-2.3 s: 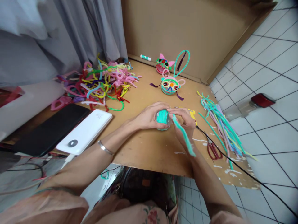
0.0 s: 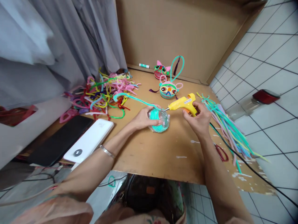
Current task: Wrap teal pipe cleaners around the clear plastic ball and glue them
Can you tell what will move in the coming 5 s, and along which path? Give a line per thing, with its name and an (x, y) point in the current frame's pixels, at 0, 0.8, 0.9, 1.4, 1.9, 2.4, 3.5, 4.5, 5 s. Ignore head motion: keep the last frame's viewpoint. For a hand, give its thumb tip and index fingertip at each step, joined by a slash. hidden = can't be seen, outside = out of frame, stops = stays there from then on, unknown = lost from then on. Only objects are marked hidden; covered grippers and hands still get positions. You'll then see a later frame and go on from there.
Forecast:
yellow hot glue gun: (184, 103) (182, 103) (182, 103) (182, 104) (182, 103) (182, 104) (182, 105) (188, 114) (187, 116)
left hand: (162, 123)/(161, 111) (162, 125)/(162, 112) (163, 125)/(162, 112) (163, 125)/(162, 112) (163, 125)/(162, 112) (163, 126)/(162, 112) (163, 125)/(162, 112) (163, 125)/(163, 113) (163, 125)/(163, 117)
right hand: (184, 111)/(188, 106) (183, 112)/(187, 107) (182, 111)/(187, 107) (182, 112)/(187, 108) (182, 112)/(187, 108) (182, 112)/(187, 108) (182, 113)/(186, 109) (187, 116)/(193, 116) (158, 114)/(155, 109)

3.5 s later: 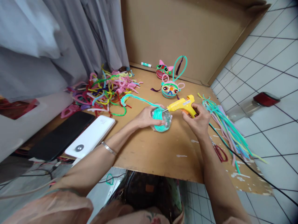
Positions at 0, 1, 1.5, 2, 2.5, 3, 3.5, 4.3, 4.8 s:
yellow hot glue gun: (184, 104) (189, 114) stops
right hand: (183, 112)/(188, 109) (187, 116)/(193, 116) (161, 112)/(157, 108) (167, 113)/(164, 115) (167, 113)/(168, 114) (170, 118)/(173, 120) (170, 122)/(171, 124) (171, 124)/(168, 127) (171, 124)/(167, 128)

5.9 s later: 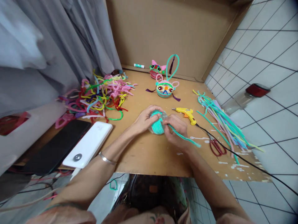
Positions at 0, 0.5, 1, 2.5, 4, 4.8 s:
left hand: (159, 116)/(162, 113) (161, 115)/(162, 114) (160, 115)/(162, 114) (160, 116)/(160, 115) (161, 119)/(165, 113) (166, 129)/(163, 109)
right hand: (167, 124)/(163, 128) (167, 123)/(163, 127) (166, 124)/(160, 118) (168, 121)/(159, 116) (165, 116)/(166, 112) (170, 109)/(164, 108)

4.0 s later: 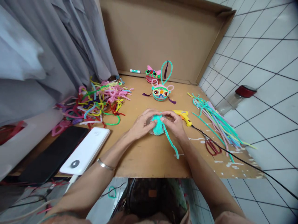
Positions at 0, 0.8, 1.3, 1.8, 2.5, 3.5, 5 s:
clear plastic ball wrapped with teal pipe cleaner: (157, 124) (156, 121) (157, 121) (156, 123) (156, 123) (159, 128) (153, 118)
left hand: (157, 122)/(161, 116) (162, 131)/(158, 112) (161, 130)/(159, 113) (158, 131)/(160, 114) (158, 131)/(160, 114) (161, 139)/(164, 119) (158, 122)/(150, 108)
right hand: (161, 119)/(161, 115) (166, 112)/(159, 112) (163, 114)/(160, 112) (161, 118)/(162, 118) (163, 118)/(161, 120) (164, 118)/(166, 118) (177, 116)/(187, 116)

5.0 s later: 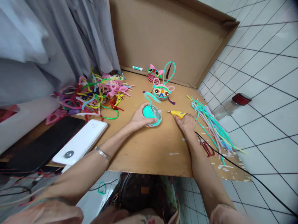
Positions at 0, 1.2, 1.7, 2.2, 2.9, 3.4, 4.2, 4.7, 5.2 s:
clear plastic ball wrapped with teal pipe cleaner: (152, 116) (155, 120) stops
yellow hot glue gun: (179, 114) (177, 106) (176, 106) (176, 106) (176, 106) (176, 107) (176, 107) (177, 107) (183, 108)
left hand: (157, 121)/(150, 106) (157, 126)/(155, 110) (157, 128)/(156, 111) stops
right hand: (176, 117)/(184, 117) (175, 112)/(179, 108) (174, 112)/(179, 107) (175, 112)/(178, 108) (176, 112)/(179, 109) (176, 113)/(178, 109) (176, 114)/(178, 110) (176, 113)/(179, 110) (179, 111)/(183, 114)

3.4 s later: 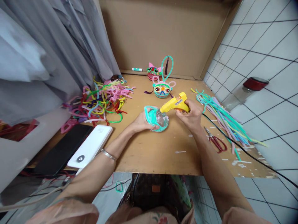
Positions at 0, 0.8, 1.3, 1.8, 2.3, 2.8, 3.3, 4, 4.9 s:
yellow hot glue gun: (177, 103) (176, 103) (178, 102) (186, 103) (184, 110) (181, 111) stops
right hand: (178, 109)/(180, 105) (178, 110)/(180, 106) (178, 109)/(181, 106) (182, 106)/(187, 109) (183, 110)/(190, 112) (160, 110)/(160, 110) (167, 112)/(165, 115) (164, 113)/(163, 116) (161, 116)/(159, 119)

